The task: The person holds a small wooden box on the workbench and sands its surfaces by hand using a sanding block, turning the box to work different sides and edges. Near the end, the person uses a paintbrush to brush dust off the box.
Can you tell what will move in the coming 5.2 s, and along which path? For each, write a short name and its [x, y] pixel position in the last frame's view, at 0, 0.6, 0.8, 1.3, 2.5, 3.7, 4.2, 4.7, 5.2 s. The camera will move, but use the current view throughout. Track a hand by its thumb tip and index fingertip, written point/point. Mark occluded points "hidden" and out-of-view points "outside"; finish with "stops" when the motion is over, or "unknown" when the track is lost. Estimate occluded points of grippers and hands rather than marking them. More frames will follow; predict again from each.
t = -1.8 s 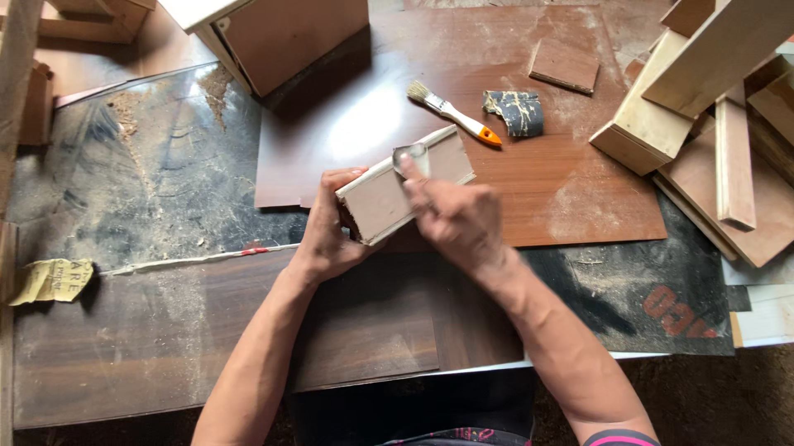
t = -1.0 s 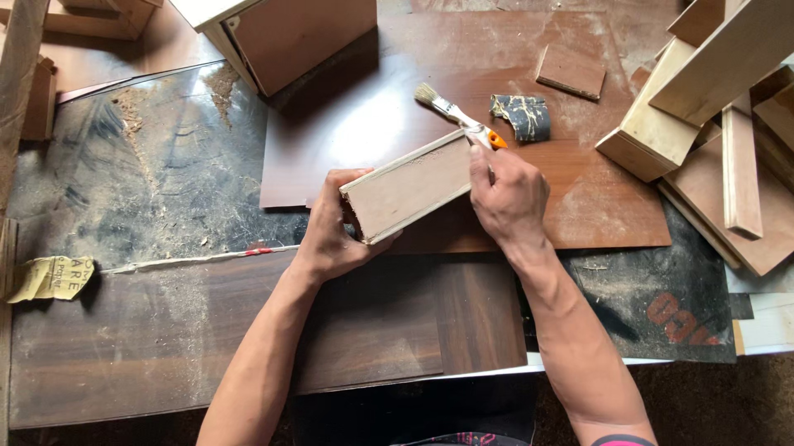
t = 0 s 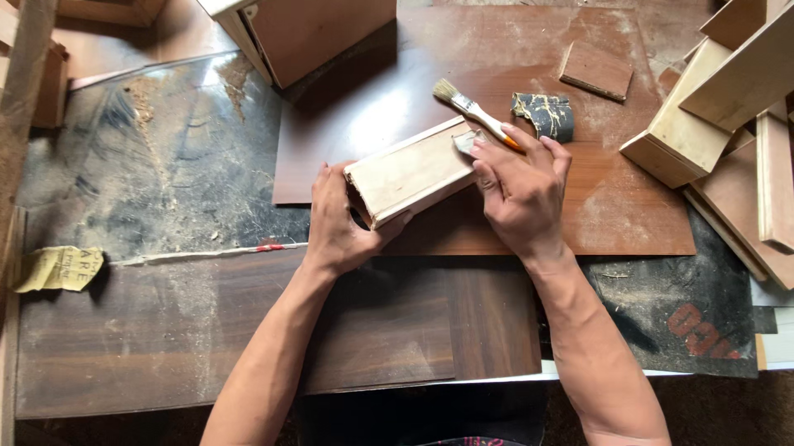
pale piece of sandpaper: [471, 144] [393, 189] [469, 136] [414, 175] [389, 190] [382, 199] [410, 170] [455, 143] [467, 138]
right hand: [458, 168]/[443, 163] [416, 199]/[401, 185] [470, 161]/[434, 151] [454, 188]/[415, 177] [418, 198]/[404, 181] [425, 204]/[405, 199] [445, 183]/[417, 171] [460, 171]/[438, 153] [451, 170]/[451, 139]

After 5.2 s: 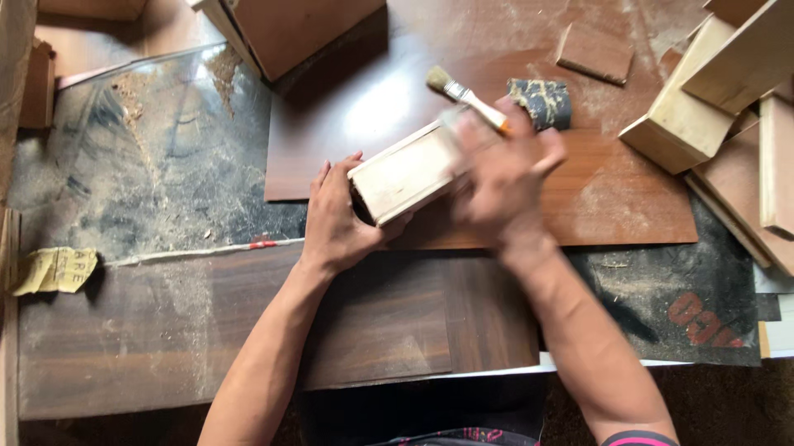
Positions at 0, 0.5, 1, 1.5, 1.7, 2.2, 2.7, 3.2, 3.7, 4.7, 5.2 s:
pale piece of sandpaper: [457, 130] [435, 149] [408, 156] [396, 166] [450, 127] [477, 115] [413, 157] [420, 153] [368, 187] stops
left hand: [404, 220]/[360, 160] [403, 222]/[357, 159] [400, 220]/[359, 162] [391, 217]/[361, 162] [404, 216]/[362, 164] [404, 216]/[359, 158] [392, 215]/[358, 158] [394, 209]/[357, 156] [394, 209]/[361, 151] [390, 207]/[364, 158] [391, 203]/[365, 157]
right hand: [440, 165]/[441, 131] [405, 213]/[421, 146] [394, 232]/[411, 153] [389, 240]/[402, 154] [413, 199]/[430, 135] [428, 175]/[457, 117] [389, 228]/[402, 142] [386, 234]/[414, 152] [362, 272]/[376, 179] [359, 282]/[370, 195] [362, 277]/[372, 188]

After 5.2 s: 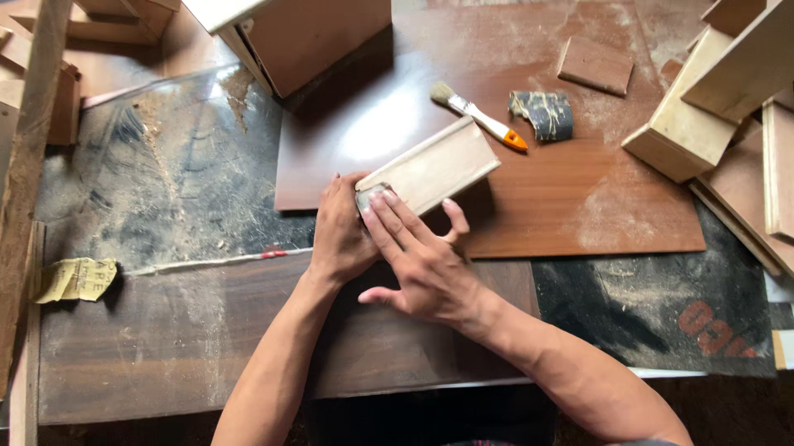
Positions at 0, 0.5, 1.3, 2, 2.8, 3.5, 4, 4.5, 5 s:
small plywood box: [428, 175] [427, 173] [423, 173] [417, 170] [409, 161] [414, 165] [418, 172] stops
pale piece of sandpaper: [375, 204] [375, 210] [368, 210] [464, 140] [368, 220] [461, 146] [439, 166] [387, 206] [390, 198]
left hand: [396, 215]/[371, 171] [401, 215]/[372, 168] [398, 220]/[370, 167] [404, 220]/[368, 167] [387, 194]/[355, 156] [410, 221]/[359, 169] [406, 221]/[366, 171] [406, 218]/[367, 166] [402, 216]/[369, 163]
right hand: [368, 287]/[378, 201] [374, 277]/[382, 195] [372, 299]/[368, 209] [424, 189]/[448, 135] [368, 279]/[369, 200] [409, 225]/[443, 133] [396, 236]/[429, 153] [382, 278]/[391, 186] [382, 281]/[389, 190]

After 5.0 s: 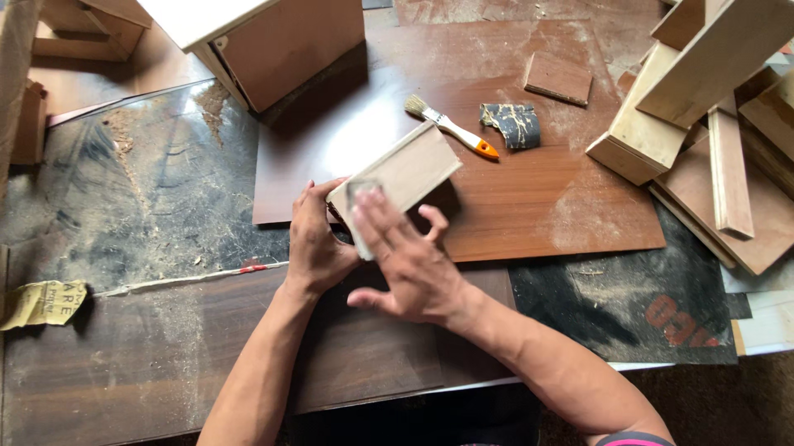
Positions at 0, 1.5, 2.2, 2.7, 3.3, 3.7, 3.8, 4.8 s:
small plywood box: [395, 182] [398, 185] [401, 186] [401, 185] [406, 187] [404, 187] [405, 190] [411, 183]
pale piece of sandpaper: [365, 211] [369, 209] [416, 168] [374, 192] [381, 184] [393, 171] [428, 148] [409, 167]
left hand: [378, 227]/[344, 178] [383, 238]/[346, 183] [380, 231]/[349, 185] [388, 236]/[349, 183] [385, 237]/[351, 184] [387, 240]/[350, 184] [386, 246]/[353, 186] [386, 234]/[339, 161]
right hand: [359, 291]/[364, 203] [359, 276]/[365, 193] [374, 257]/[407, 168] [360, 274]/[380, 184] [368, 264]/[379, 179] [380, 249]/[394, 163] [388, 227]/[405, 151] [383, 237]/[396, 173]

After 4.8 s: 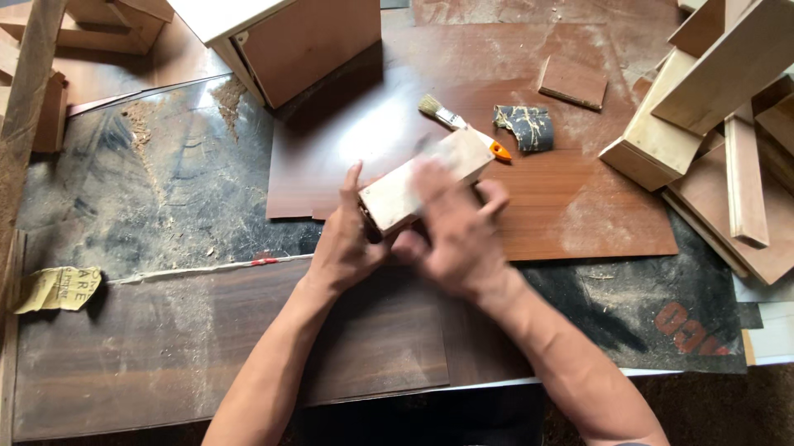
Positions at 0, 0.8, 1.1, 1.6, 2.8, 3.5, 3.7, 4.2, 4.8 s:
small plywood box: [426, 182] [417, 176] [416, 176] [410, 174] [428, 179] [420, 184] [423, 181] [428, 188] [428, 188]
pale piece of sandpaper: [426, 166] [469, 133] [424, 164] [460, 138] [378, 221] [462, 143] [412, 182] [386, 211] [424, 172]
left hand: [398, 233]/[356, 158] [392, 225]/[371, 179] [394, 226]/[369, 178] [390, 226]/[367, 176] [397, 240]/[378, 184] [389, 234]/[378, 188] [388, 233]/[377, 183] [387, 233]/[380, 187] [393, 239]/[381, 188]
right hand: [397, 235]/[412, 171] [413, 208]/[439, 136] [396, 245]/[416, 166] [410, 225]/[437, 151] [365, 299]/[366, 212] [429, 198]/[443, 126] [384, 279]/[394, 186] [377, 293]/[377, 198] [393, 249]/[404, 164]

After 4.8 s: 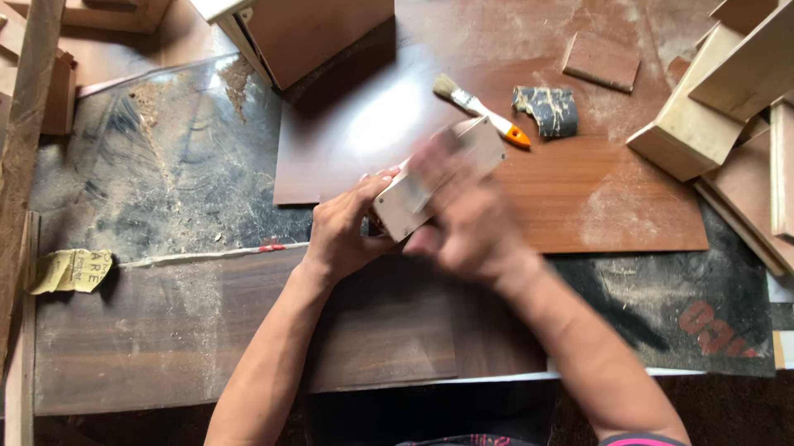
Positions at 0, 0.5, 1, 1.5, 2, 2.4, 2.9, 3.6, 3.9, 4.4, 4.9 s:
small plywood box: [439, 177] [435, 180] [432, 176] [429, 169] [433, 173] [433, 167] stops
pale piece of sandpaper: [435, 161] [472, 130] [485, 125] [489, 123] [474, 138] [488, 127] [415, 173] [464, 131] [383, 191] [391, 183] [393, 178]
left hand: [402, 230]/[390, 177] [402, 226]/[390, 179] [402, 226]/[389, 173] [396, 225]/[384, 169] [408, 222]/[387, 168] [408, 218]/[383, 169] [404, 219]/[379, 170] [405, 212]/[378, 168] [404, 215]/[380, 167] [398, 215]/[378, 164] [403, 221]/[381, 163]
right hand: [401, 243]/[414, 151] [421, 199]/[444, 124] [435, 192]/[456, 108] [424, 192]/[455, 109] [413, 214]/[445, 134] [405, 208]/[448, 127] [394, 250]/[402, 167] [419, 193]/[437, 135] [375, 261]/[382, 192] [381, 260]/[388, 190] [383, 244]/[395, 169]

